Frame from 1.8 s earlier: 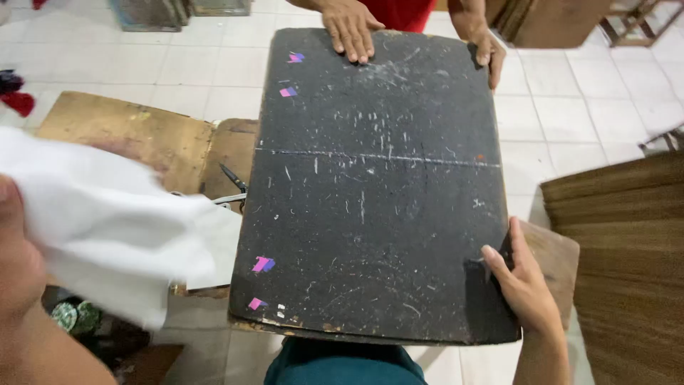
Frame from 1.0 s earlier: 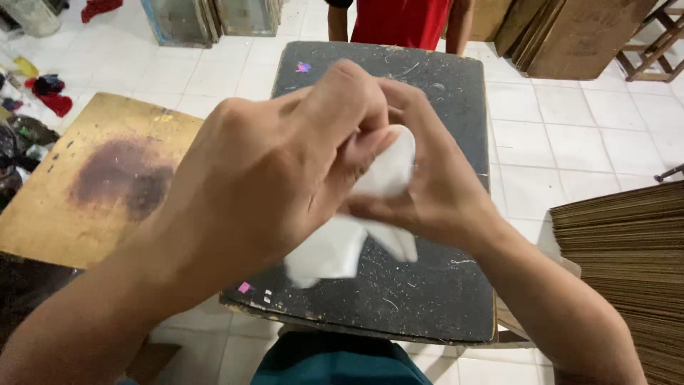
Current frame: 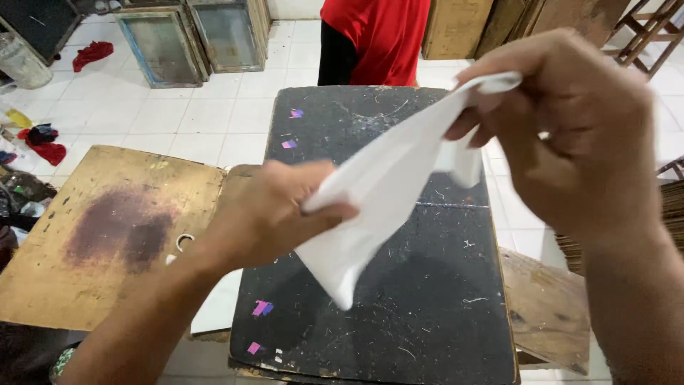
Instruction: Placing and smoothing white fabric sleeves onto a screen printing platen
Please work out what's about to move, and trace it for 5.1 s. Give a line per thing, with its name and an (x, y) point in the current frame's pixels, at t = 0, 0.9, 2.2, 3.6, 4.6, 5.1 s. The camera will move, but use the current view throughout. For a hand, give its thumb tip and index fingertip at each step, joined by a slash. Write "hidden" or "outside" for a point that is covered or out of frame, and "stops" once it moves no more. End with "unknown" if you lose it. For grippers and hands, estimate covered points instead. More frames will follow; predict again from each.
white fabric sleeve: (385, 192) (370, 124) (368, 146) (371, 139) (369, 150) (372, 151)
left hand: (349, 210)/(343, 216) (262, 60)/(259, 85) (281, 122)/(274, 116) (285, 167)/(288, 168) (285, 185)/(285, 181) (285, 183)/(287, 183)
right hand: (482, 76)/(470, 84) (505, 72)/(509, 91) (459, 124)/(464, 121) (456, 175)/(459, 176) (463, 196)/(463, 192) (460, 201)/(462, 200)

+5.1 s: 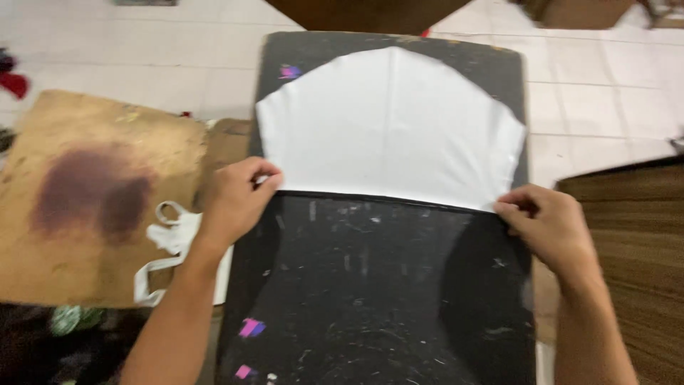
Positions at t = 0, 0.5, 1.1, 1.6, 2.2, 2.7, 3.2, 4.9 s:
left hand: (277, 178)/(278, 177) (272, 181)/(275, 186) (345, 152)/(348, 131) (361, 217)/(387, 193) (352, 214)/(364, 197) (319, 136)/(293, 96) (338, 207)/(311, 158) (227, 305)/(222, 295)
right hand: (496, 209)/(497, 207) (494, 208)/(497, 209) (456, 154)/(459, 149) (393, 190)/(367, 155) (544, 149)/(558, 121) (379, 149)/(370, 110) (372, 169)/(384, 122) outside

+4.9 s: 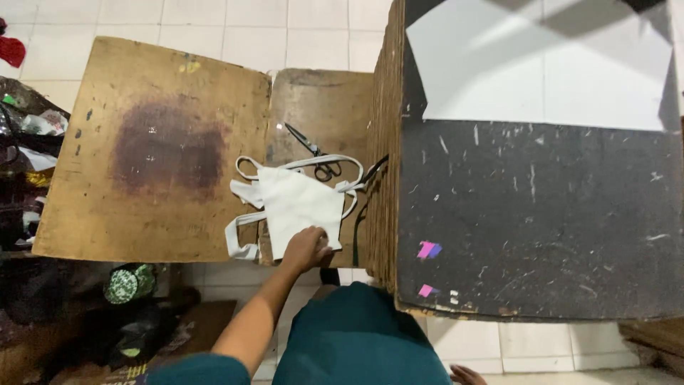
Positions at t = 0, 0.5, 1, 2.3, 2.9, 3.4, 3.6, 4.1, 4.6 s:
white fabric sleeve: (300, 209) (300, 209) (300, 209) (294, 211) (276, 136) (573, 346) outside outside outside
left hand: (331, 249)/(324, 240) (331, 255)/(323, 240) (325, 247)/(320, 242) (242, 201)/(249, 217) (200, 70)/(203, 58) (473, 237)/(446, 251) outside outside (620, 112)/(590, 118)
right hand: (456, 366)/(448, 359) (450, 333)/(446, 334) (441, 326)/(437, 325) (463, 332)/(459, 333) outside outside outside unknown

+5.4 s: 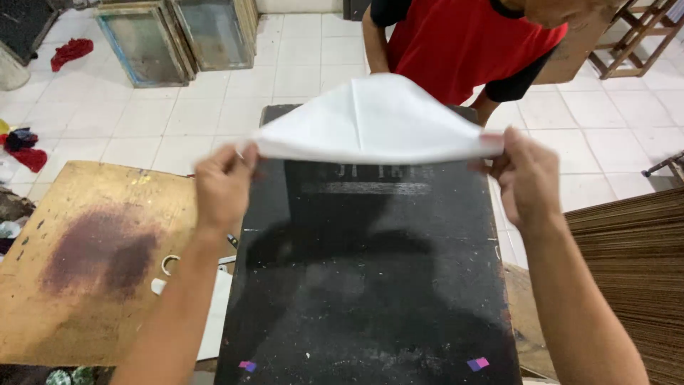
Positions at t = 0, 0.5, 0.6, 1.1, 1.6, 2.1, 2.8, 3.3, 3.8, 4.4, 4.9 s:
white fabric sleeve: (363, 126) (366, 163) (366, 164) (365, 166) (367, 165) (366, 164) (369, 165) (364, 170) (363, 175) (373, 173) (367, 174)
left hand: (254, 147)/(260, 150) (270, 158)/(254, 154) (271, 145)/(250, 143) (277, 152)/(270, 149) (265, 151)/(258, 154) (275, 187)/(265, 169) (275, 211)/(274, 207) (272, 217)/(273, 213) (270, 219)/(270, 215) (269, 220)/(272, 224) (296, 199)/(292, 193)
right hand: (504, 132)/(490, 143) (462, 164)/(474, 153) (461, 148)/(479, 135) (466, 144)/(467, 142) (474, 145)/(486, 152) (459, 204)/(468, 208) (464, 216)/(466, 208) (470, 225)/(469, 219) (468, 234)/(470, 228) (467, 232)/(472, 233) (447, 206)/(452, 207)

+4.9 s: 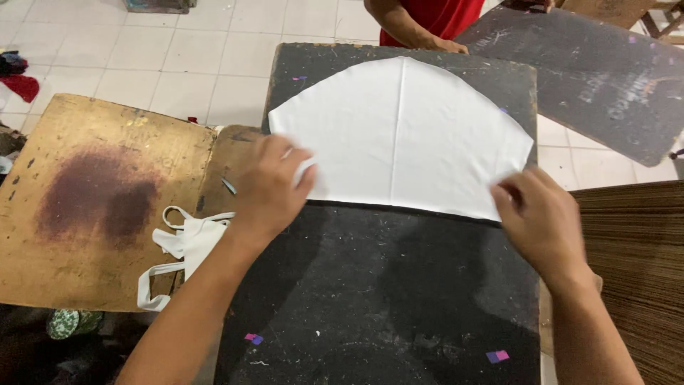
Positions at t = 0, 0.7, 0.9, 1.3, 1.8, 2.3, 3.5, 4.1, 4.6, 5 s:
left hand: (314, 167)/(310, 160) (365, 254)/(385, 217) (352, 261)/(353, 203) (379, 219)/(371, 170) (346, 166)/(326, 122) (343, 191)/(314, 144) (218, 285)/(221, 285) (190, 298)/(195, 293) (222, 306)/(218, 302) (212, 305)/(218, 299)
right hand: (490, 189)/(495, 191) (398, 245)/(378, 209) (411, 259)/(398, 206) (427, 207)/(415, 165) (367, 123)/(366, 89) (373, 180)/(388, 138) outside/(374, 384) outside outside outside

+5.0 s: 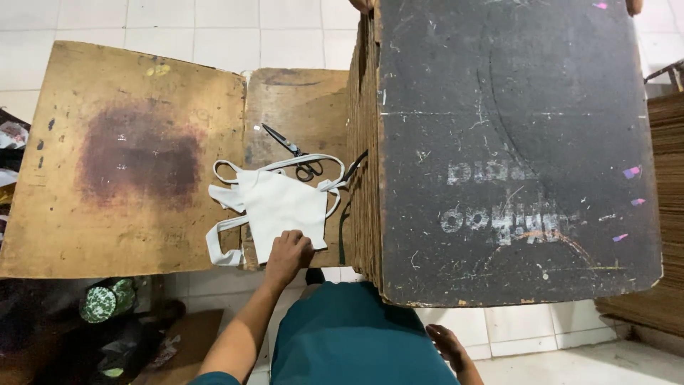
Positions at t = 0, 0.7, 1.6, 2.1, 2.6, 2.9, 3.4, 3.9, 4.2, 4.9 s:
white fabric sleeve: (283, 211) (285, 212) (453, 247) outside outside outside outside (565, 5) (532, 27) (502, 28)
left hand: (300, 249)/(305, 242) (301, 233)/(299, 236) unknown
right hand: (426, 325)/(424, 325) (430, 314)/(424, 307) (672, 233)/(666, 200) outside outside outside outside outside/(669, 21) (639, 50)/(644, 39) outside/(633, 3)

